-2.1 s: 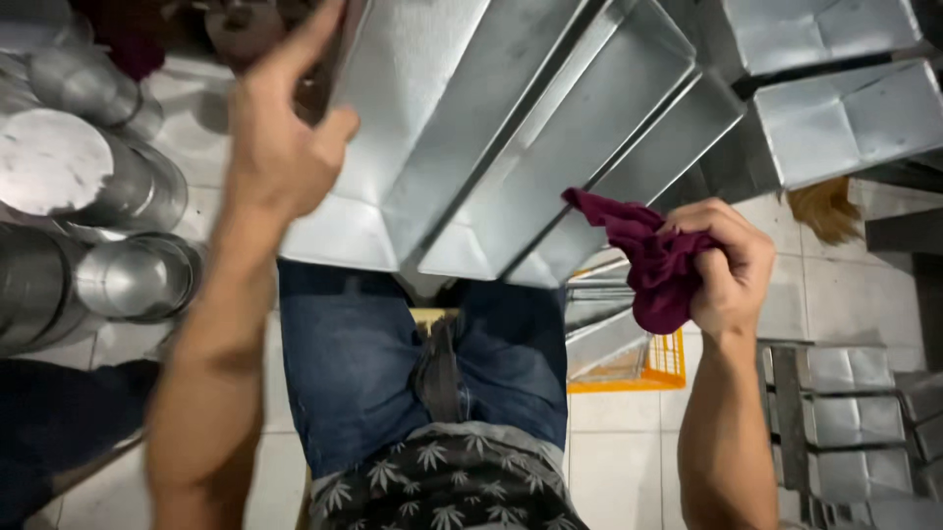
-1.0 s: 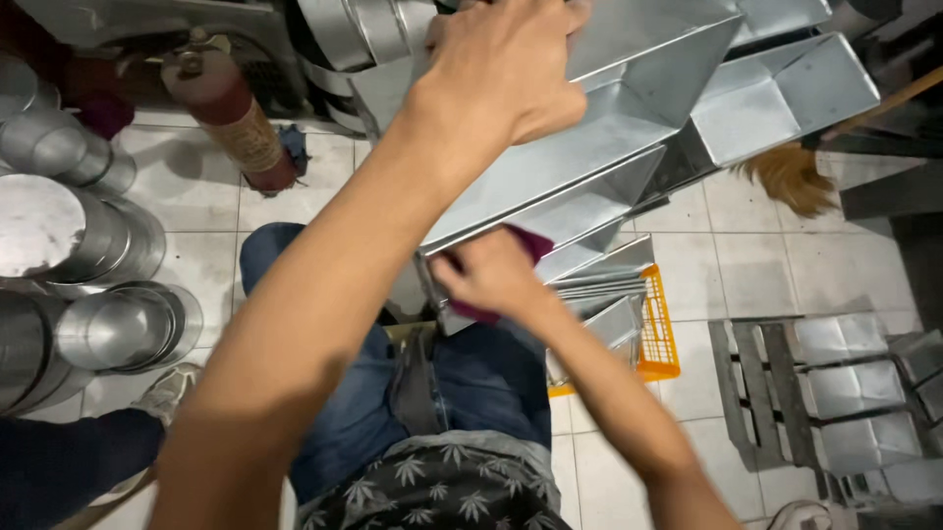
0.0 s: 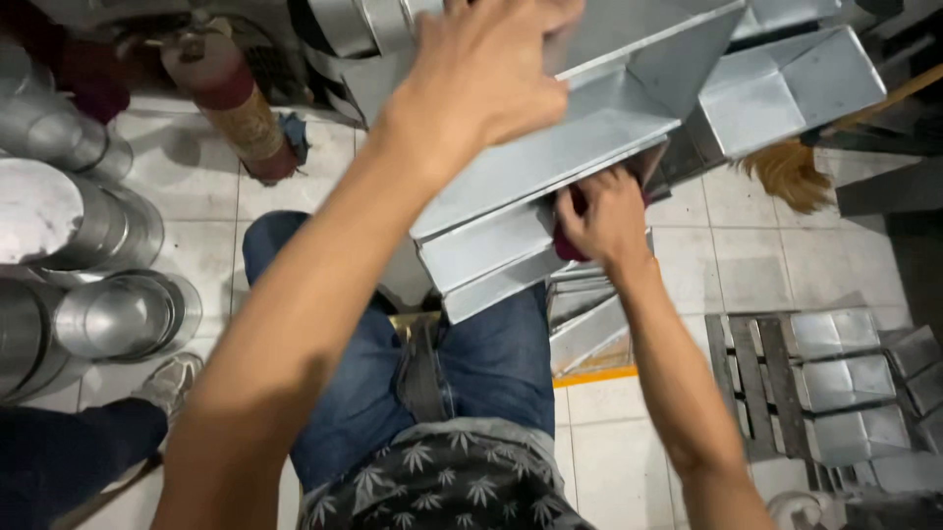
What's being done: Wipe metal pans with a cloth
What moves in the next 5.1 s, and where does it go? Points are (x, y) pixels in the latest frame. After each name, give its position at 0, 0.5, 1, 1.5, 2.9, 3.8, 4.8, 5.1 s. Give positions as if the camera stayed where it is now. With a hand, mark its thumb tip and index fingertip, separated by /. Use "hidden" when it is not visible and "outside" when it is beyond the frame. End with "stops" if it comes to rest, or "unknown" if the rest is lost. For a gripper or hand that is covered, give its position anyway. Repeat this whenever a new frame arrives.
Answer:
three-section metal loaf pan: (530, 191) (554, 195) (559, 188) (532, 178) (540, 178) (504, 171) (480, 165) (447, 220)
maroon cloth: (572, 238) (543, 221) (536, 275) (598, 169) (555, 249) (550, 231) (588, 215) (662, 216)
left hand: (533, 99)/(561, 49) (557, 103)/(601, 21) (562, 88)/(593, 41) (525, 73)/(535, 42) (512, 75)/outside (450, 80)/outside (305, 91)/(321, 37) (280, 236)/(280, 223)
right hand: (561, 203)/(572, 209) (508, 245)/(515, 244) (541, 280)/(537, 251) (589, 211)/(588, 177) (564, 181)/(582, 192) (550, 182)/(556, 153) (622, 208)/(611, 162) (702, 177)/(721, 147)

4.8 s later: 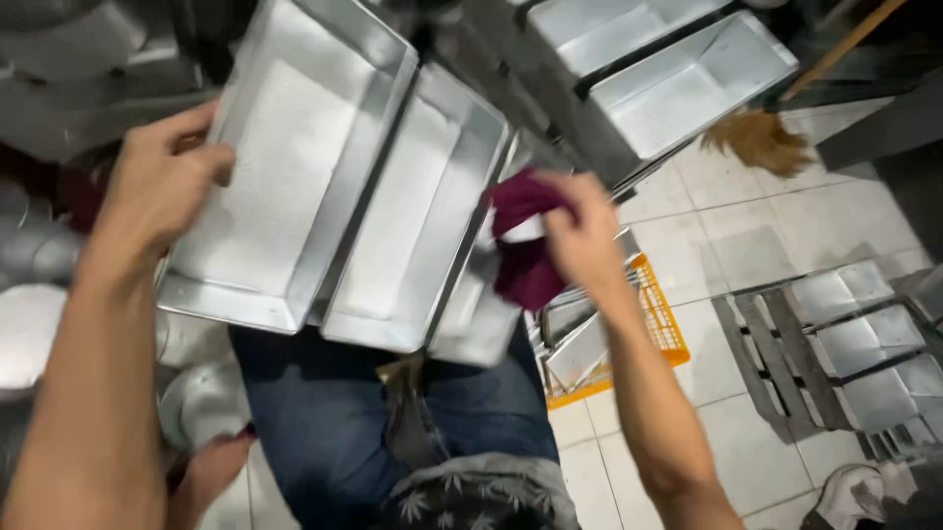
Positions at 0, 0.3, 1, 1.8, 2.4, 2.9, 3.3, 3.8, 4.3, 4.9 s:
three-section metal loaf pan: (413, 213) (405, 265) (392, 290) (388, 281) (390, 287) (394, 295) (384, 298) (372, 290) stops
maroon cloth: (526, 238) (586, 228) (357, 230) (402, 365) (486, 180) (458, 219) (463, 261) (457, 249) (457, 247) (460, 257)
left hand: (229, 184)/(239, 133) (246, 314)/(246, 301) (258, 340)/(249, 311) (402, 402)/(355, 316) (469, 407)/(424, 382) (472, 391)/(439, 412) (461, 404)/(425, 423) (420, 408)/(402, 417) (430, 398)/(397, 408) (430, 397)/(402, 408)
right hand: (556, 225)/(536, 185) (611, 187)/(622, 155) (387, 261)/(364, 230) (401, 383)/(390, 383) (499, 181)/(497, 162) (454, 259)/(446, 229) (466, 278)/(470, 276) (443, 265)/(450, 228) (445, 263)/(444, 231) (445, 266)/(443, 231)

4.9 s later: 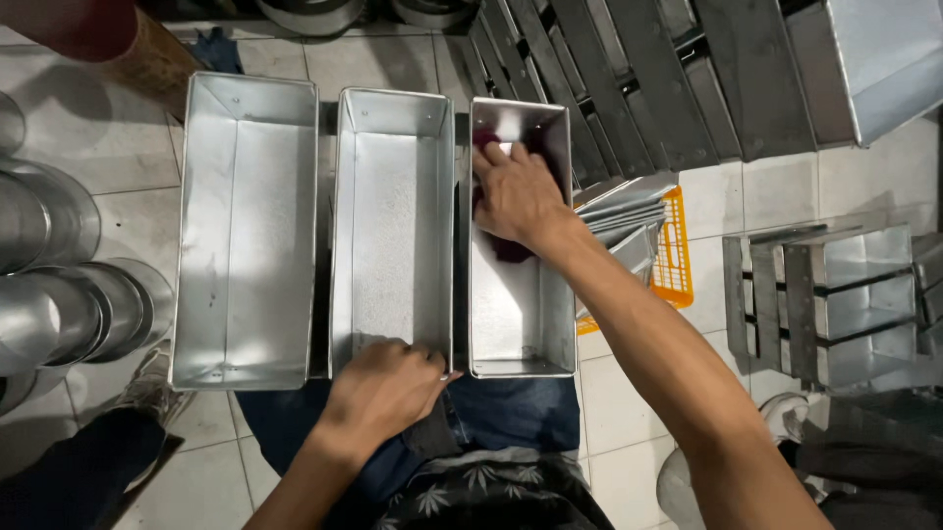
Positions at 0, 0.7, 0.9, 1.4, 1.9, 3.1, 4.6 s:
maroon cloth: (501, 199) (504, 186) (503, 188) (509, 242) (510, 223) (477, 339) (488, 114)
left hand: (459, 388)/(423, 393) (455, 385)/(432, 387) (449, 384)/(429, 383) (449, 388)/(431, 383) (439, 377)/(425, 380) (434, 369)/(414, 373) (451, 371)/(412, 374)
right hand: (482, 210)/(481, 157) (491, 206)/(477, 164) (492, 214)/(478, 171) (509, 293)/(480, 252) (501, 278)/(478, 254) (441, 390)/(481, 375) (500, 150)/(465, 65)

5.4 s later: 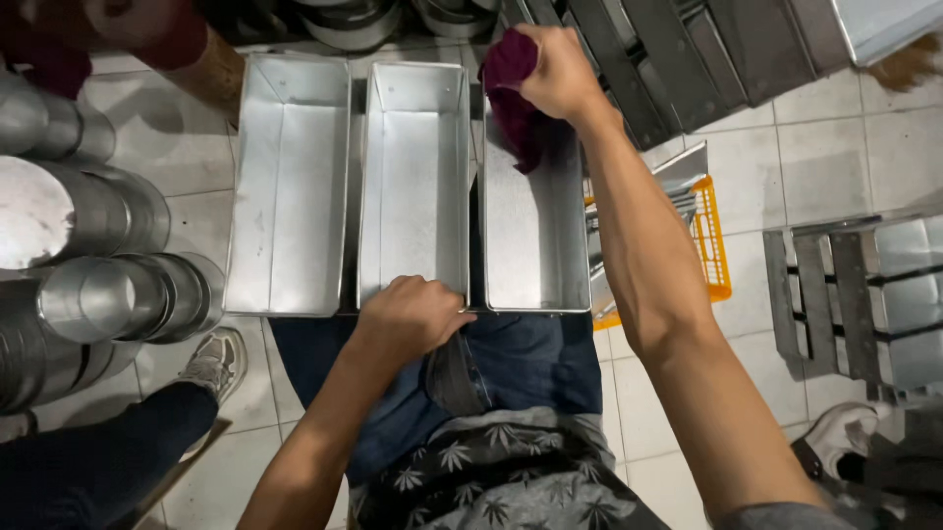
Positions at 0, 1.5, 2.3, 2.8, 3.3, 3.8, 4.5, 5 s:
maroon cloth: (511, 91) outside (521, 79) (532, 158) (543, 225) (541, 185) (539, 149) (535, 253)
left hand: (478, 318)/(436, 324) (476, 327)/(437, 330) (480, 325)/(451, 324) (491, 333)/(455, 333) (497, 330)/(464, 327) stops
right hand: (507, 84)/(506, 77) (624, 4)/outside (558, 93)/(531, 5) (549, 181)/(537, 135) (526, 299)/(546, 271) (535, 215)/(539, 178) (552, 203)/(547, 176) (524, 205)/(535, 216)

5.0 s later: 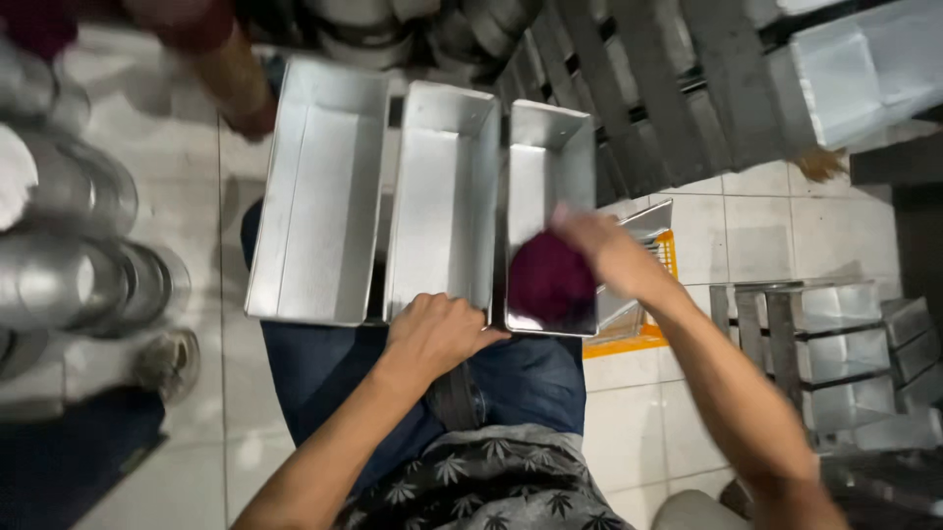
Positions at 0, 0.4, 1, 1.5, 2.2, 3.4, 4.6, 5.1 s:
three-section metal loaf pan: (442, 203) (424, 212) (423, 203) (420, 195) (424, 197) (426, 205) (429, 213) (423, 223)
maroon cloth: (551, 277) (516, 125) (512, 265) (503, 226) (540, 260) (593, 123) (567, 226) (598, 279)
left hand: (504, 348)/(462, 343) (471, 344)/(451, 343) (469, 344)/(445, 336) (475, 339)/(440, 330) (476, 339)/(445, 321) (477, 347)/(449, 338) (278, 262)/(205, 229) (242, 287)/(235, 271)
right hand: (551, 232)/(551, 244) (516, 123)/(524, 132) (491, 238)/(492, 241) (500, 198)/(502, 205) (565, 269)/(560, 285) (597, 140)/(608, 111) (571, 241)/(589, 221) (591, 279)/(595, 253)

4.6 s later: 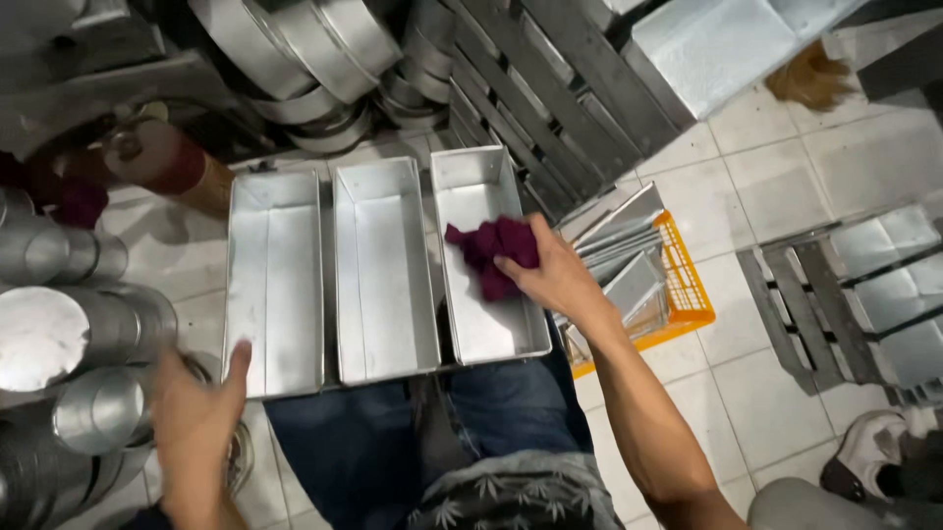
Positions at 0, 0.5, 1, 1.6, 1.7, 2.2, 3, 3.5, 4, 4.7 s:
three-section metal loaf pan: (383, 269) (383, 278) (488, 18) outside outside outside outside outside stops
maroon cloth: (495, 252) (540, 293) (763, 190) (900, 63) (888, 50) (882, 82) (855, 65) (911, 45) outside outside
left hand: (249, 352)/(185, 340) (240, 376)/(237, 363) (96, 223)/(110, 180) outside outside outside outside outside outside (437, 81)/(437, 61)
right hand: (499, 265)/(518, 240) (522, 297)/(541, 266) (740, 210)/(727, 190) outside/(928, 42) (932, 2)/(910, 39) (915, 51)/(900, 81) (902, 25)/(877, 26) outside outside outside

